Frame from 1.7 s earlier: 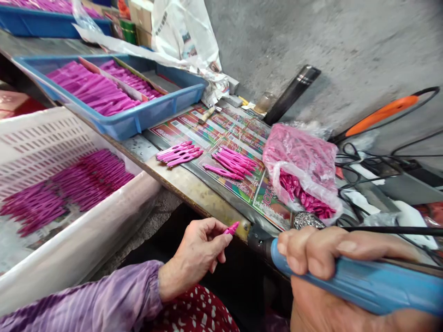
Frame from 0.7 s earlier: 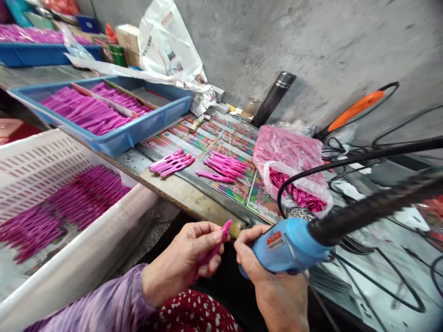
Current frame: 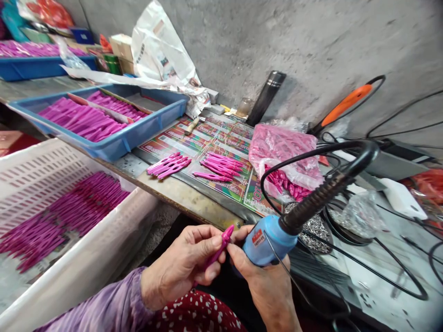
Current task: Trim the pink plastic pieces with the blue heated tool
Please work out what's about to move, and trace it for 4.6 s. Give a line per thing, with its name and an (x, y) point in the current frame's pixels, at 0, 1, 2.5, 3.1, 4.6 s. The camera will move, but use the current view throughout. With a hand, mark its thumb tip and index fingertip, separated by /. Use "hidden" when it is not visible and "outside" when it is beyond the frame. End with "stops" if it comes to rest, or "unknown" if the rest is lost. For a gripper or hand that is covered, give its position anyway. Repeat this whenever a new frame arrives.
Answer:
blue corded handheld tool: (269, 242) (315, 246) (363, 191) (338, 213) (336, 217)
pink plastic pen-shaped piece: (220, 246) (212, 246) (222, 220) (235, 215) (238, 216)
left hand: (228, 236)/(223, 251) (228, 235)/(220, 242) (229, 220)/(222, 227) (230, 216)/(232, 219) (230, 218)/(237, 215)
right hand: (227, 240)/(236, 239) (259, 232)/(268, 235) (319, 171)/(323, 176) (428, 209)/(340, 199) (403, 200)/(338, 202)

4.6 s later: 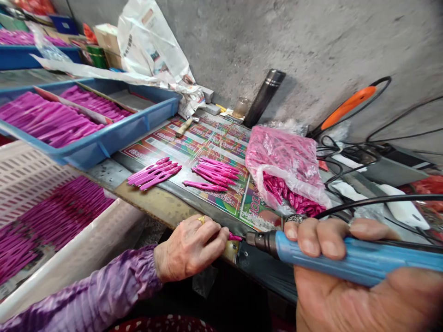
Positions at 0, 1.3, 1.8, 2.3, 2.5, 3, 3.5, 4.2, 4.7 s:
blue corded handheld tool: (360, 261) hidden hidden hidden (317, 281) (289, 273) (323, 294) (318, 287) (317, 287)
pink plastic pen-shaped piece: (231, 237) (230, 237) (203, 241) (192, 244) (187, 268) (189, 265) (209, 273) (217, 251) (217, 250)
left hand: (222, 239)/(231, 235) (222, 242)/(228, 236) (212, 244)/(212, 251) (205, 249)/(199, 249) (206, 249)/(199, 254) (209, 249)/(199, 257) (222, 260)/(218, 266) (225, 256)/(218, 265) (225, 255)/(218, 265)

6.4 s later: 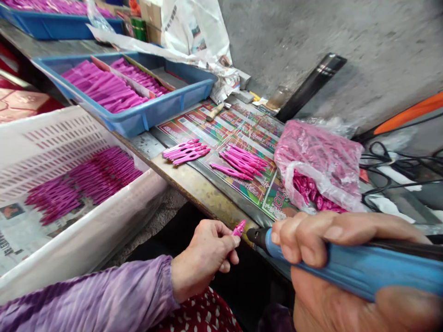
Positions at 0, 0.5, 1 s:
blue corded handheld tool: (360, 269) (333, 234) (370, 230)

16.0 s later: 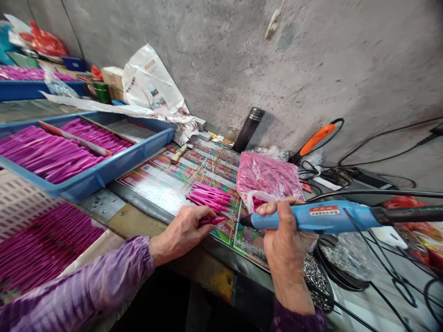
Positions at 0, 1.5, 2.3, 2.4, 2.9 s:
blue corded handheld tool: (315, 218) (350, 246) (364, 257) (368, 261) (378, 271)
pink plastic pen-shaped piece: (212, 221) (231, 234) (234, 236) stops
left hand: (213, 225)/(215, 226) (225, 233)/(227, 235) (228, 234)/(228, 239) (227, 234)/(226, 240) (228, 235)/(229, 242)
right hand: (279, 199)/(285, 205) (332, 224)/(309, 224) (341, 231)/(320, 231) (344, 234)/(322, 233) (355, 243)/(327, 240)

